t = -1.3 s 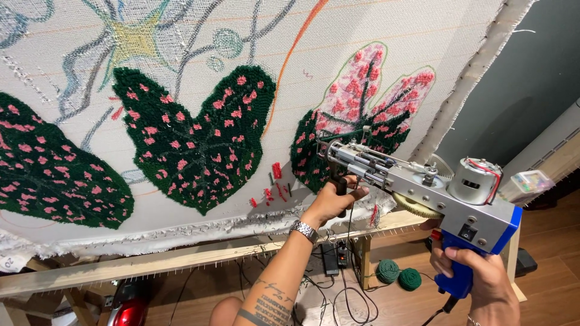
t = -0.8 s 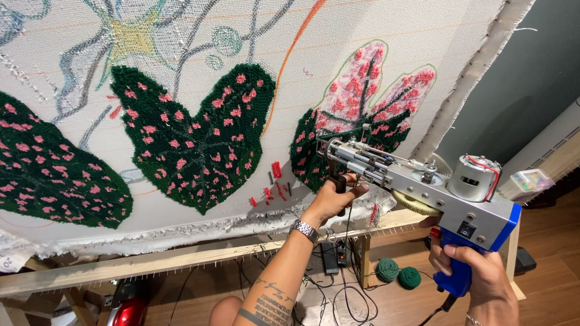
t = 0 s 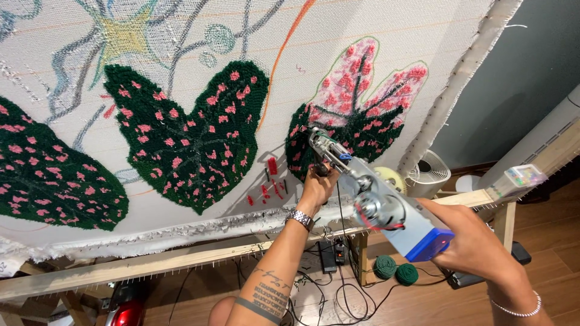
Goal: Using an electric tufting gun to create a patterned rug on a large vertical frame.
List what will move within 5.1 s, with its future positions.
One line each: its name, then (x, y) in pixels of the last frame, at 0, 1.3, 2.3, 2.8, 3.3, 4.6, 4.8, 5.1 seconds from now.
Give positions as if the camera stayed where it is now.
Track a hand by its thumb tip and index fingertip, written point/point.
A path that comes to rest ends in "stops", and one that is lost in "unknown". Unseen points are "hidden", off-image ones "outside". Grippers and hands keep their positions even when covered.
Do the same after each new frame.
silver and blue electric tufting gun: (376, 195) (368, 212) (435, 203) (448, 187) (445, 186) (434, 182) (431, 180) (424, 178)
left hand: (336, 173)/(338, 173) (313, 167)/(321, 171) (364, 184)/(370, 192) (365, 192)/(375, 190) (366, 194)/(372, 194) (371, 189)/(371, 193) (369, 189)/(370, 190) (366, 180)/(368, 183)
right hand: (412, 246)/(401, 202) (406, 241)/(407, 202) (465, 258)/(473, 233) (475, 242)/(475, 238) (468, 240)/(468, 234) (456, 235)/(458, 230) (456, 234)/(460, 231) (448, 229)/(452, 223)

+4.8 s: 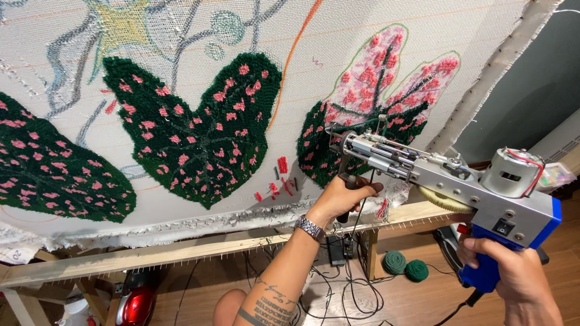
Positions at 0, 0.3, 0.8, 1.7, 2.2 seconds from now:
silver and blue electric tufting gun: (444, 183) (437, 181) (422, 181) (428, 174) (451, 186)
left hand: (376, 190)/(377, 191) (373, 180)/(375, 183) (364, 167)/(364, 167) (367, 159)/(370, 159) (383, 176)/(386, 176)
right hand: (469, 242)/(473, 238) (461, 236)/(465, 230) (439, 233)/(438, 230) (444, 225)/(443, 219) (479, 250)/(483, 243)

